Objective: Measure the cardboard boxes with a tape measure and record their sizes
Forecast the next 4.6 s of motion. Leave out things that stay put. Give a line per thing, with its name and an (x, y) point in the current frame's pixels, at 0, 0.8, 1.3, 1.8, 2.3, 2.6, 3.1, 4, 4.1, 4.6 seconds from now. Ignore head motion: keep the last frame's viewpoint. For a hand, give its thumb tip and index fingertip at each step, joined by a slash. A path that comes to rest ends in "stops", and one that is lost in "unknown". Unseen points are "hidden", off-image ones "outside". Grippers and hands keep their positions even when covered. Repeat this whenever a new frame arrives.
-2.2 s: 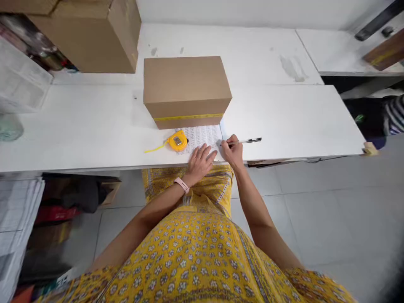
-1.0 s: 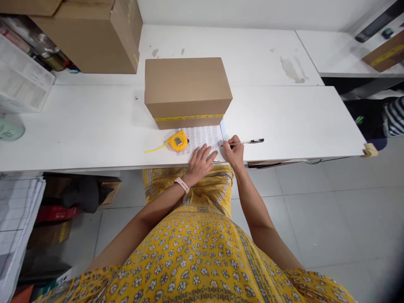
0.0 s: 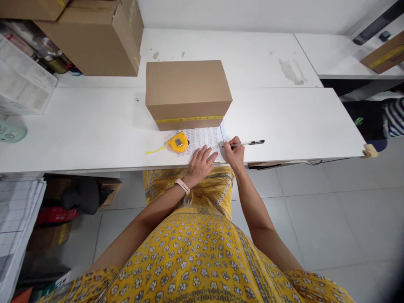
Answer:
yellow tape measure: (179, 143) (179, 143) (179, 143) (179, 143) (181, 146) (190, 168) (117, 83) (129, 85) (131, 89) (189, 141)
black and white pen: (246, 144) (244, 143) (244, 144) (246, 146) (233, 158) stops
left hand: (212, 163)/(216, 153) (212, 163)/(216, 153) (213, 163)/(216, 153) (210, 166)/(212, 154) (188, 153)/(180, 140) (193, 175)/(186, 157) (105, 67)/(109, 70) (121, 63)/(127, 73) (123, 73)/(129, 79) (187, 130)/(198, 133)
right hand: (225, 143)/(229, 147) (225, 144)/(229, 147) (224, 143)/(230, 147) (250, 141)/(245, 131) (241, 148)/(238, 143) (204, 159)/(198, 159) (246, 75)/(252, 73) (221, 78)/(222, 85) (224, 73)/(224, 78) (201, 57)/(199, 68)

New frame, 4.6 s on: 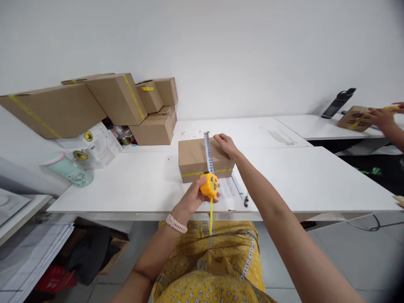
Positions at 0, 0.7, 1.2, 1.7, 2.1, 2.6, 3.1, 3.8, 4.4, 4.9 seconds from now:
yellow tape measure: (209, 186) (212, 166) (209, 163) (206, 165) (208, 180) (204, 184) (204, 184) (204, 184) (204, 185) (174, 177)
left hand: (208, 176)/(215, 180) (210, 152)/(216, 162) (206, 151)/(213, 160) (205, 153)/(210, 160) (207, 171)/(211, 174) (203, 174)/(208, 177) (204, 174)/(208, 177) (203, 175)/(207, 177) (204, 175)/(208, 177) (174, 174)/(173, 170)
right hand: (215, 137)/(213, 141) (210, 145)/(206, 140) (207, 144)/(205, 138) (207, 142)/(205, 138) (208, 143)/(203, 138) (208, 143)/(204, 138) (207, 143)/(204, 137) (208, 143)/(204, 137) (207, 142)/(203, 137) (235, 150)/(232, 147)

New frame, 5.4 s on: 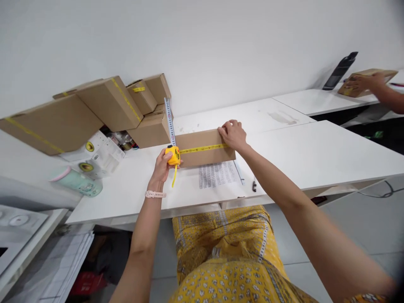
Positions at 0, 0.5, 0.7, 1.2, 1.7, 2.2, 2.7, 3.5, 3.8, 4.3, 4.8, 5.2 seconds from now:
brown cardboard box with yellow tape: (203, 147) (202, 138) (202, 138) (202, 138) (201, 138) (201, 139) (201, 141) (209, 154) stops
yellow tape measure: (173, 156) (199, 176) (202, 182) (207, 185) (207, 185) (203, 186) (201, 195) (224, 238) (226, 226) (188, 150) (189, 154) (189, 154)
black and white pen: (254, 184) (254, 184) (254, 184) (254, 184) (254, 184) (254, 184) (254, 184) (254, 184) (254, 184) (258, 177) (263, 178) (261, 181)
left hand: (174, 152)/(173, 149) (201, 174)/(201, 167) (202, 180)/(201, 173) (208, 185)/(206, 174) (209, 187)/(206, 176) (205, 189)/(203, 176) (198, 201)/(200, 183) (225, 255)/(226, 222) (231, 237)/(220, 202) (193, 157)/(188, 141) (207, 186)/(207, 181) (221, 204)/(215, 185)
right hand: (220, 127)/(222, 129) (217, 124)/(211, 122) (216, 123)/(207, 115) (212, 125)/(202, 119) (211, 127)/(202, 121) (212, 127)/(202, 121) (212, 130)/(204, 120) (259, 164)/(254, 158) (237, 200)/(234, 191) (253, 173)/(260, 166) (266, 178)/(261, 175) (273, 182)/(270, 180)

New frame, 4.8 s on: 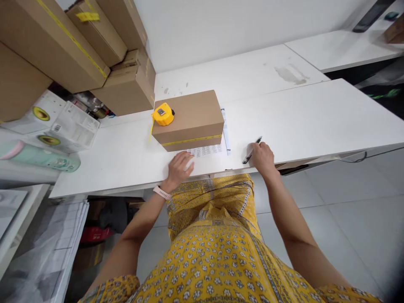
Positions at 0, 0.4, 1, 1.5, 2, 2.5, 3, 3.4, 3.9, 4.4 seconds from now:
black and white pen: (252, 150) (249, 153) (235, 149) (232, 152) (232, 153) (234, 152) (234, 151) (235, 152) stops
left hand: (191, 160)/(192, 154) (207, 176)/(202, 157) (215, 174)/(216, 161) stops
right hand: (256, 150)/(252, 146) (263, 153)/(260, 151) (221, 152)/(226, 153) (218, 154)/(225, 158) (218, 155)/(224, 159) (219, 154)/(225, 159) (219, 155)/(225, 159) stops

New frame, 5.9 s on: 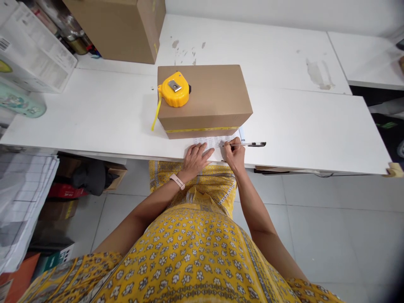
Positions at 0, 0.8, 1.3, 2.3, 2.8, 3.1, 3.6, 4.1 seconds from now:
yellow tape measure: (175, 90) (175, 90) (175, 90) (178, 134) (174, 176) (107, 100) (128, 82) (129, 84)

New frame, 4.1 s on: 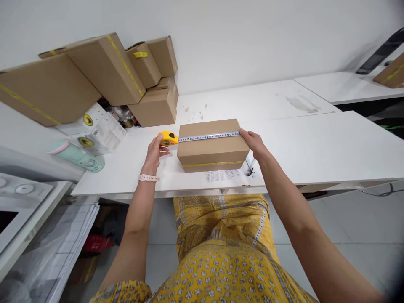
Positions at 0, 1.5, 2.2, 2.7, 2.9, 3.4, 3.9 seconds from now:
brown cardboard box with yellow tape: (212, 145) (212, 145) (212, 145) (212, 145) (213, 144) (217, 133) (218, 134)
yellow tape measure: (168, 139) (228, 200) (218, 199) (170, 177) (173, 170) (183, 167) (214, 207)
left hand: (163, 133)/(166, 139) (230, 198)/(232, 193) (220, 195)/(225, 188) (174, 176)/(168, 169) (171, 166)/(172, 161) (190, 169)/(181, 153) (214, 209)/(216, 191)
right hand: (239, 129)/(240, 138) (215, 120)/(217, 126) (214, 119)/(216, 125) (254, 132)/(247, 133) (245, 144)/(243, 134) (238, 112)/(231, 114) (233, 114)/(225, 113)

